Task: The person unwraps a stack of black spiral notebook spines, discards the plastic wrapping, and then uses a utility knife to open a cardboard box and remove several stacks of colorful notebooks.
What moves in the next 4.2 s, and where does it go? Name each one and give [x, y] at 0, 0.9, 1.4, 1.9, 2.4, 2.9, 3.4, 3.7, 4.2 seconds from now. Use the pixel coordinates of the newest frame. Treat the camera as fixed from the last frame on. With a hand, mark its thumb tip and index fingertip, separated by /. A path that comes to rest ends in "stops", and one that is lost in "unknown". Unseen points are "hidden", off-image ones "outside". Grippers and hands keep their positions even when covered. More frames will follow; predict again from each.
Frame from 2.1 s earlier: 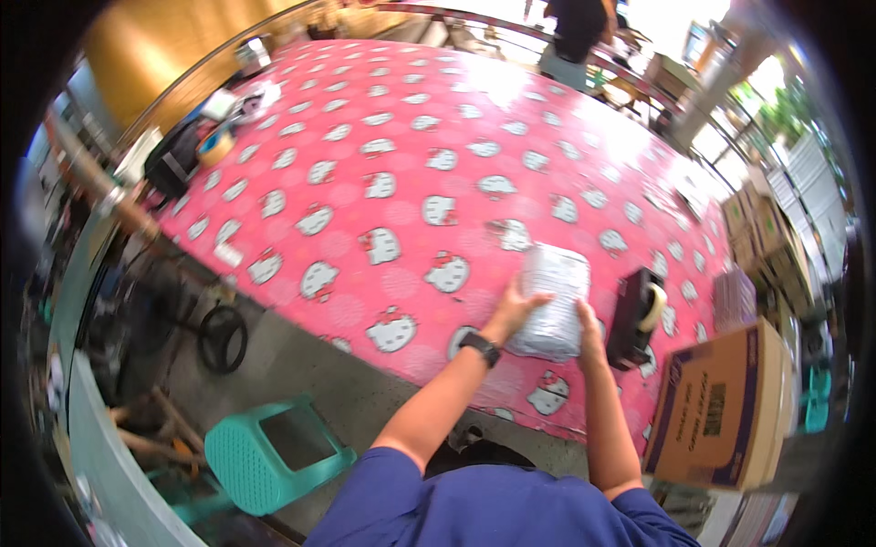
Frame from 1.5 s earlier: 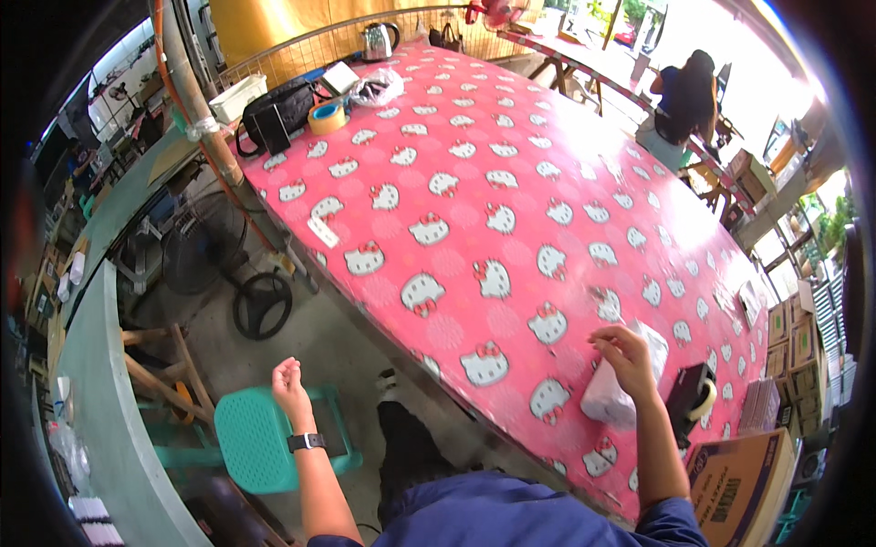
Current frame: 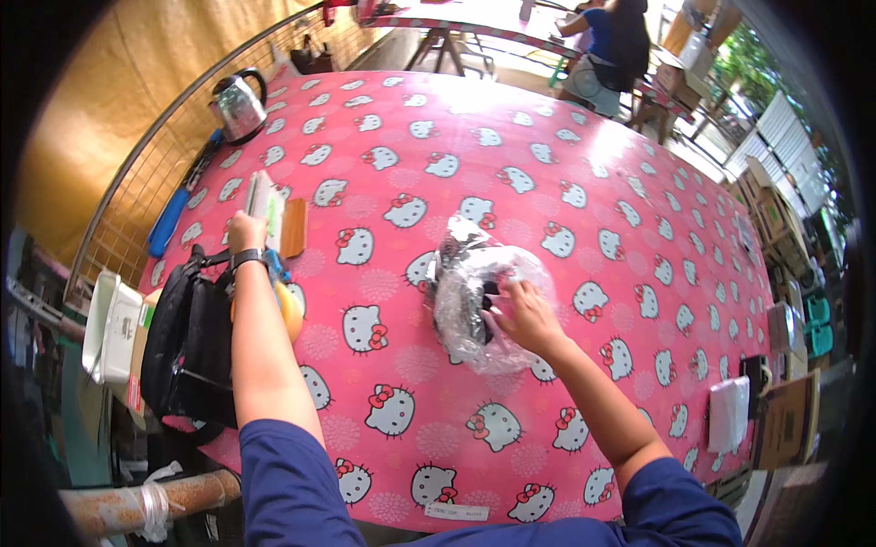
pink-handled cutting pliers: hidden [616, 323] [703, 423] [746, 429] [752, 434] [745, 415] [735, 437] [739, 459] [754, 417]
clear plastic bag with black items: [490, 298] [596, 318] [618, 296] [654, 303] [679, 318] [672, 322] stops
black curved pad: hidden hidden [608, 298] [656, 300] [661, 343] [662, 391] [659, 440] stops
left hand: [266, 219]/[246, 216] [335, 227]/[315, 206] [590, 320]/[582, 283] [644, 315]/[659, 291] [666, 344]/[674, 334] [688, 448]/[694, 423] [725, 406]/[727, 370] [727, 402]/[717, 365] [725, 401]/[709, 368]
right hand: [501, 313]/[504, 290] [630, 327]/[634, 324] [710, 428]/[710, 423] [749, 433]/[748, 432] [757, 438]/[755, 434] [749, 402]/[750, 405] [741, 417]/[738, 417] [743, 443]/[741, 442] [763, 408]/[758, 405]

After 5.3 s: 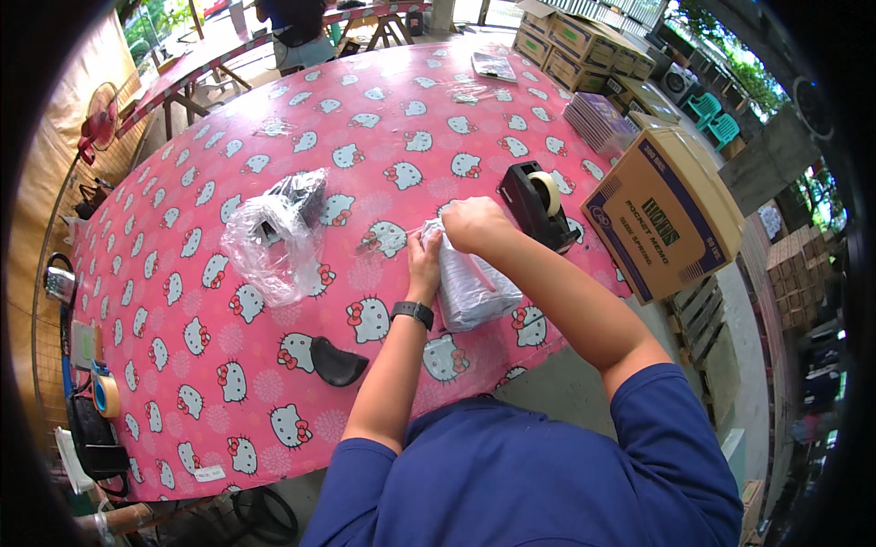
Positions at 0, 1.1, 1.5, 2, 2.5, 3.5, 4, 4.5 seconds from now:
white paper and plastic wrapping: [472, 283] [474, 272] [475, 275] [473, 278] [474, 275] [473, 272] [462, 280] [437, 315]
pink-handled cutting pliers: [472, 267] [512, 281] [476, 257] [489, 289] [475, 276] [548, 296] [542, 264] [542, 264]
left hand: [433, 230]/[426, 228] [491, 322]/[434, 260] [488, 316]/[437, 261] [486, 319]/[436, 261] [487, 316]/[435, 260] [451, 249]/[418, 244] [441, 257]/[417, 249] [391, 288]/[397, 276]
right hand: [459, 233]/[461, 230] [499, 261]/[500, 252] [475, 242]/[481, 231] [489, 268]/[487, 262] [471, 259]/[474, 249] [540, 274]/[541, 274] [451, 259]/[494, 225] [449, 259]/[445, 247]

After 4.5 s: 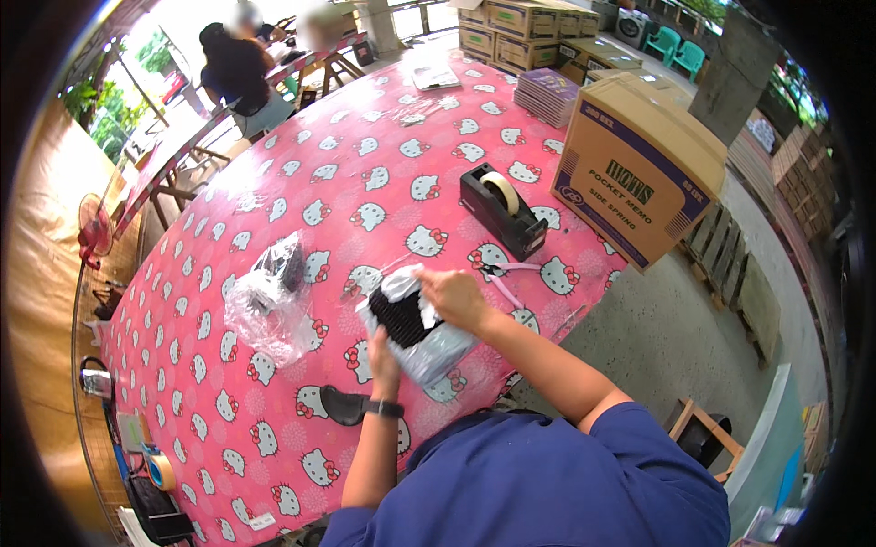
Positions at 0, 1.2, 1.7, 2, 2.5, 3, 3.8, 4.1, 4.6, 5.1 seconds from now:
white paper and plastic wrapping: [427, 342] [439, 361] [438, 367] [436, 369] [437, 370] [446, 370] [457, 392] [459, 393] [458, 289] [427, 357]
bundle of black spiral spines: [402, 316] [422, 330] [423, 327] [422, 331] [423, 330] [426, 327] [433, 346] [436, 347] [438, 360] [400, 346]
pink-handled cutting pliers: [504, 276] [504, 294] [503, 308] stops
left hand: [380, 326]/[387, 312] [385, 333]/[370, 330] [412, 315]/[394, 298] [413, 318]/[394, 302] [413, 319]/[374, 299] [405, 347]/[389, 328] [387, 357]/[410, 342] [391, 356]/[413, 342] [391, 364]/[414, 348] [409, 368]/[360, 348]
right hand: [425, 287]/[420, 275] [502, 319]/[516, 287] [408, 302]/[401, 287] [413, 307]/[403, 294] [428, 305]/[416, 274] [456, 277]/[454, 277] [456, 303]/[444, 306] [457, 307]/[450, 308] [465, 310]/[460, 314] [433, 302]/[432, 294]

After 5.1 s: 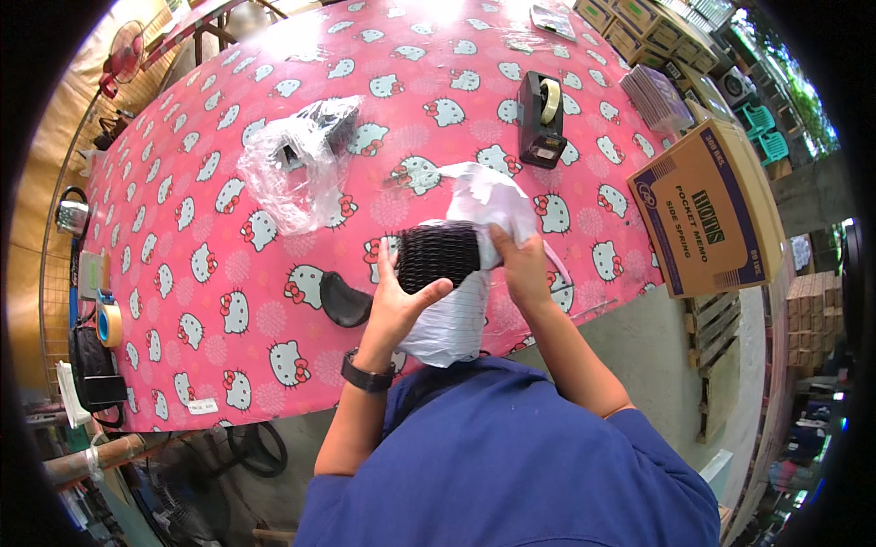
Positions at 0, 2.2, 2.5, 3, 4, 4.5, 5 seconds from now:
white paper and plastic wrapping: [463, 280] [513, 215] [513, 221] [476, 196] [422, 122] [451, 145] [456, 155]
bundle of black spiral spines: [438, 257] [421, 273] [419, 276] [433, 254] [445, 236] [472, 249] [485, 254]
pink-handled cutting pliers: [557, 264] [557, 264] [557, 264] [557, 264] [557, 264] [557, 264] [586, 248]
left hand: [447, 286]/[385, 243] [395, 332]/[375, 264] [354, 273]/[389, 261] [426, 263]/[375, 219] [449, 249]/[371, 224] [454, 240]/[450, 222] [453, 247]/[448, 222]
right hand: [494, 225]/[492, 216] [490, 251]/[482, 253] [486, 248]/[470, 263] [477, 245]/[481, 210] [423, 145]/[421, 125] [476, 196]/[471, 168] [586, 252]/[591, 243]

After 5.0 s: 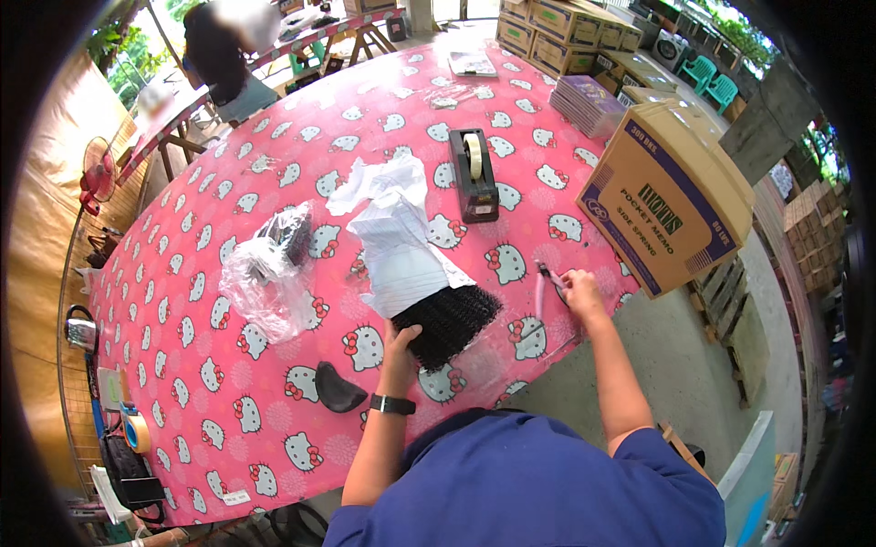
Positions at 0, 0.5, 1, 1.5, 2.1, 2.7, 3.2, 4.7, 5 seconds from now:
white paper and plastic wrapping: [397, 242] [440, 224] [423, 251] [421, 247] [426, 255] [416, 225] [401, 237] [242, 321] [227, 362]
bundle of black spiral spines: [446, 323] [498, 327] [493, 324] [496, 327] [491, 305] [482, 317] [468, 316] [494, 304] [494, 304]
pink-handled cutting pliers: [546, 284] [566, 273] [566, 273] [566, 273] [566, 273] [566, 273] [566, 273] [441, 218] [421, 236]
left hand: [414, 326]/[408, 303] [472, 316]/[472, 293] [486, 318]/[445, 297] [484, 323]/[430, 310] [486, 321]/[431, 291] [477, 250]/[453, 229] [394, 217]/[394, 229] [183, 374]/[166, 359] [183, 402]/[185, 380]
right hand: [551, 286]/[554, 276] [480, 285]/[484, 268] [437, 266]/[445, 253] [463, 269]/[462, 240] [461, 213]/[469, 208] [490, 319]/[505, 269] [487, 331]/[512, 275] [471, 219]/[480, 216] [383, 235]/[390, 228]

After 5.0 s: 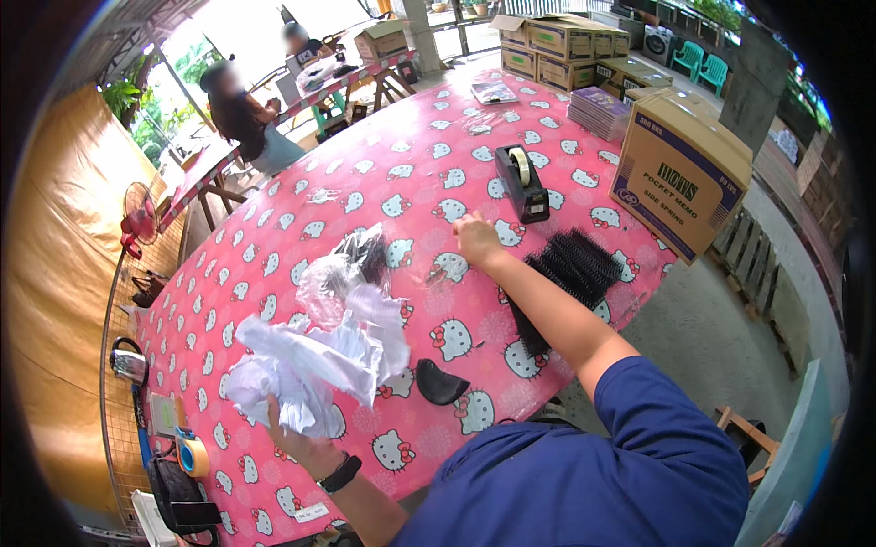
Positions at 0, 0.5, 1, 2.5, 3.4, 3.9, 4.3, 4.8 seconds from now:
white paper and plastic wrapping: [315, 362] [451, 321] [591, 334] [689, 210] [605, 246] [700, 241] [683, 316] [594, 359]
pink-handled cutting pliers: [493, 231] [469, 260] [469, 260] hidden hidden hidden hidden hidden
black trash bin: hidden hidden hidden [673, 173] [618, 225] [707, 231] [694, 307] [621, 354]
left hand: [271, 398]/[270, 380] [464, 408]/[394, 358] [578, 327]/[552, 298] [708, 217]/[698, 199] [715, 220]/[704, 212] [739, 266]/[734, 260] [735, 387]/[730, 387] [711, 442]/[707, 444]
right hand: [455, 240]/[460, 233] [470, 310]/[454, 309] [637, 380]/[635, 290] [686, 204]/[685, 214] [631, 250]/[629, 252] [709, 251]/[708, 253] [695, 308]/[690, 309] [644, 341]/[641, 345]

